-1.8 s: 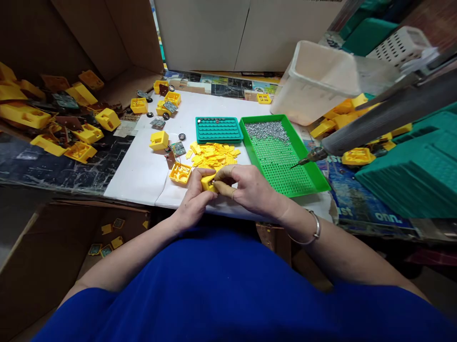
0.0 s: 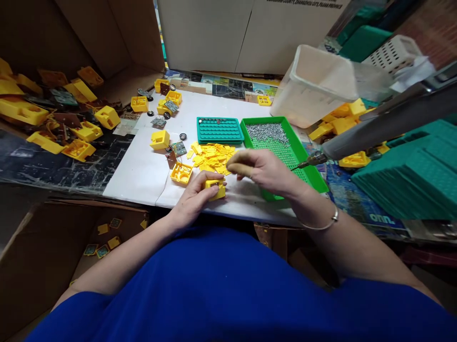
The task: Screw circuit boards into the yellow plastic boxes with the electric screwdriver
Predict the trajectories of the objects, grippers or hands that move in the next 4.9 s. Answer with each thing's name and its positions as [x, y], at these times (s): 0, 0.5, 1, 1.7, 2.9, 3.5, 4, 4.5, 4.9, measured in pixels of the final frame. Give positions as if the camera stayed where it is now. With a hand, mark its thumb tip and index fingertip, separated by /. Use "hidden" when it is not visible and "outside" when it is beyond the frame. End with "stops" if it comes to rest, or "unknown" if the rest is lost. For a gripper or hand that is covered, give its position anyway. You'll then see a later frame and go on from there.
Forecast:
grey electric screwdriver: [382, 125] [382, 125] [382, 125] [382, 125] outside [412, 87] [414, 83] [422, 95] [377, 121]
yellow plastic box: [216, 189] [207, 185] [225, 186] [227, 182] [245, 188] [249, 184] [250, 183] [244, 182] [235, 184]
small flat yellow cover: hidden hidden [234, 179] [235, 179] [251, 185] [255, 182] [255, 180] hidden hidden
left hand: [218, 188]/[220, 180] [212, 180]/[211, 175] [232, 182]/[230, 176] [236, 179]/[234, 174] [262, 186]/[253, 182] [266, 181]/[256, 179] [259, 179]/[254, 176] [266, 184]/[256, 177] [252, 187]/[248, 190]
right hand: [223, 168]/[229, 171] [232, 171]/[231, 175] [238, 185]/[235, 184] [245, 186]/[237, 185] [440, 79]/outside [335, 110]/[317, 118] [335, 109]/[320, 117] [385, 85]/[308, 109] [365, 125]/[333, 112]

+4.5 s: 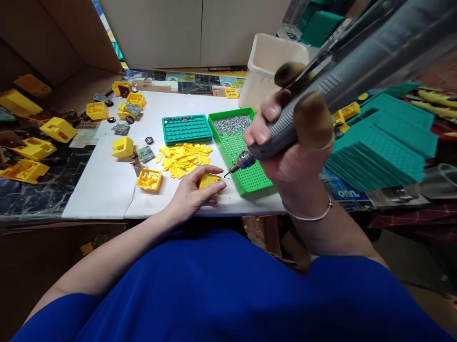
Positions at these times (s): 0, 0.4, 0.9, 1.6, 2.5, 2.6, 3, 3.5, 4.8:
grey electric screwdriver: [343, 81] [300, 107] [294, 115] [293, 108] [261, 144] stops
yellow plastic box: [210, 182] [202, 186] [200, 189] [205, 189] hidden hidden hidden hidden hidden
yellow plastic box: [149, 180] [149, 180] [149, 180] [149, 180] [149, 180] [149, 180] [149, 180] [142, 163] [152, 150]
yellow plastic box: [123, 147] [123, 147] [123, 147] [123, 147] [123, 147] [123, 147] [124, 153] [89, 145] [69, 150]
small circuit board: [137, 166] [137, 166] [137, 166] [137, 166] [137, 166] [137, 166] [137, 166] hidden [129, 135]
small circuit board: [146, 154] [146, 154] [146, 154] [146, 154] [146, 154] [146, 154] [146, 154] hidden [101, 163]
left hand: [229, 183]/[223, 176] [218, 187]/[215, 190] [217, 190]/[214, 195] [210, 187]/[211, 180] [100, 255]/[98, 255] [98, 242]/[104, 236] [126, 162]/[131, 143] [88, 141]/[91, 135] [83, 154]/[82, 145]
right hand: [291, 76]/[247, 104] [268, 121]/[256, 107] [262, 128]/[255, 120] [229, 145]/[235, 138] unknown

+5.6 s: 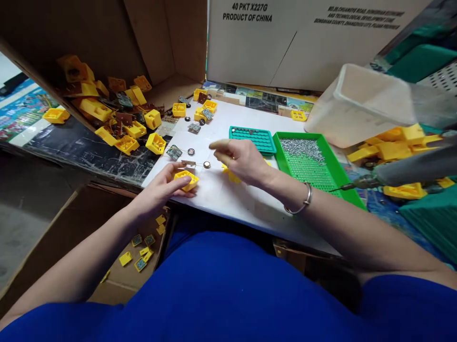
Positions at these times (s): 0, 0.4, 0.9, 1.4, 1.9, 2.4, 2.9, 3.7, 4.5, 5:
yellow plastic box: [186, 181] [177, 182] [186, 186] [213, 183] [224, 183] [239, 196] [240, 181] [246, 189] [248, 190] [255, 193]
small circuit board: [189, 165] [183, 164] [184, 166] [213, 169] [234, 176] [258, 184] [262, 192] [253, 191] [255, 190] [262, 192]
small round black speaker: [207, 164] [206, 171] [208, 174] [220, 184] hidden hidden hidden hidden hidden hidden
left hand: [196, 178]/[190, 164] [178, 193]/[178, 168] [185, 196]/[184, 179] [222, 198]/[212, 177] [242, 194]/[231, 176] [251, 204]/[250, 184] [255, 184]/[243, 171] [257, 190]/[260, 180] [258, 190]/[265, 178] [268, 195]/[271, 186]
right hand: [215, 156]/[206, 149] [206, 172]/[206, 172] [212, 173]/[209, 176] [220, 186]/[218, 185] [237, 191]/[231, 194] [262, 192]/[253, 178] [264, 198]/[269, 186] [261, 193]/[247, 180] [257, 184]/[253, 184] [263, 190]/[264, 191]

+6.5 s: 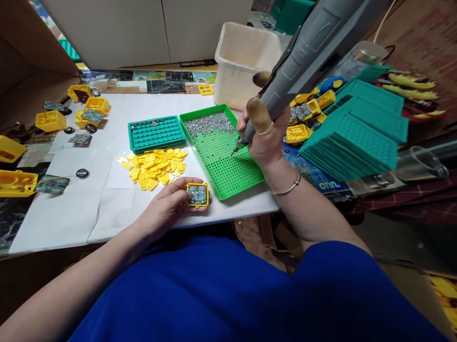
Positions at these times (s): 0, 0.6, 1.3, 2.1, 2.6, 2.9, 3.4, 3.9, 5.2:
grey electric screwdriver: [300, 66] [296, 64] [295, 72] [294, 86] [290, 64] stops
yellow plastic box: [198, 195] [197, 195] [197, 196] [184, 199] [146, 213] [141, 217] [127, 206] [140, 202] [142, 208]
small circuit board: [198, 195] [197, 195] [197, 196] [185, 201] hidden hidden hidden hidden hidden
left hand: [197, 193]/[201, 184] [196, 194]/[201, 184] [196, 196]/[201, 185] [190, 196]/[190, 187] [144, 212]/[160, 197] [141, 217]/[152, 201] [145, 211]/[134, 185] [143, 204]/[141, 189] [150, 216]/[147, 199]
right hand: [249, 97]/[246, 107] [248, 97]/[256, 106] unknown

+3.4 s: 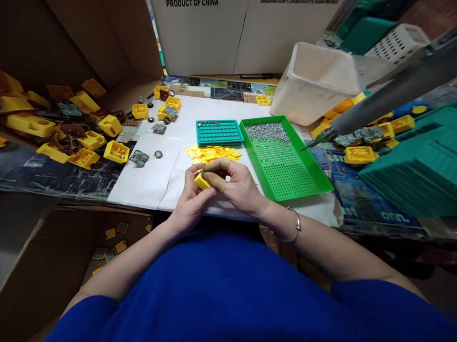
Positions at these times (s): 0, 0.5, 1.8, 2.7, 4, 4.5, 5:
grey electric screwdriver: [386, 100] [386, 100] [386, 100] [386, 100] [386, 100] outside [426, 72]
yellow plastic box: [203, 181] [210, 181] [208, 186] [184, 186] [230, 193] [252, 188] [255, 187]
small flat yellow cover: hidden hidden hidden [195, 169] [236, 189] [257, 186] [261, 184]
left hand: [219, 188]/[205, 166] [215, 182]/[209, 170] [216, 195]/[214, 180] [187, 182]/[190, 175] [234, 201]/[240, 190] [269, 184]/[260, 183] [272, 182]/[262, 183]
right hand: [204, 176]/[204, 174] [211, 161]/[211, 159] [206, 188]/[219, 178] [195, 170]/[193, 162] [226, 192]/[229, 188] [425, 115]/[424, 106] [349, 104]/[340, 113]

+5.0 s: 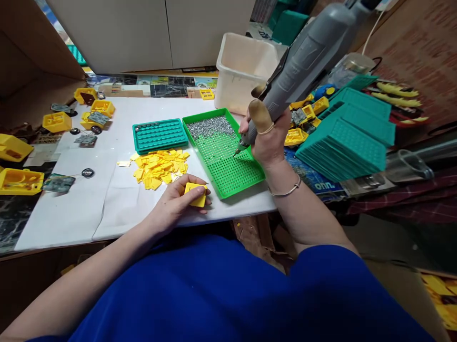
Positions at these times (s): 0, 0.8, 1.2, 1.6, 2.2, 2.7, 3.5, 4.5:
grey electric screwdriver: [300, 68] [291, 86] [277, 94] [270, 139] hidden hidden [278, 159] [278, 159]
yellow plastic box: [20, 181] [20, 181] [20, 181] [20, 181] [20, 181] [53, 204] [119, 223] [140, 201]
small circuit board: [59, 183] [59, 183] [59, 183] [59, 183] [59, 183] [77, 184] [139, 199] hidden
small round black speaker: [88, 172] [88, 172] [88, 172] [88, 172] [88, 172] [98, 170] [162, 212] [147, 207]
left hand: [209, 187]/[205, 188] [199, 189]/[201, 181] [198, 190]/[200, 183] [198, 196]/[197, 188] outside/[6, 201] [64, 212]/[42, 215] [116, 236]/[121, 216] [152, 210]/[143, 190]
right hand: [251, 102]/[254, 110] [224, 112]/[229, 132] [197, 141]/[206, 142] unknown

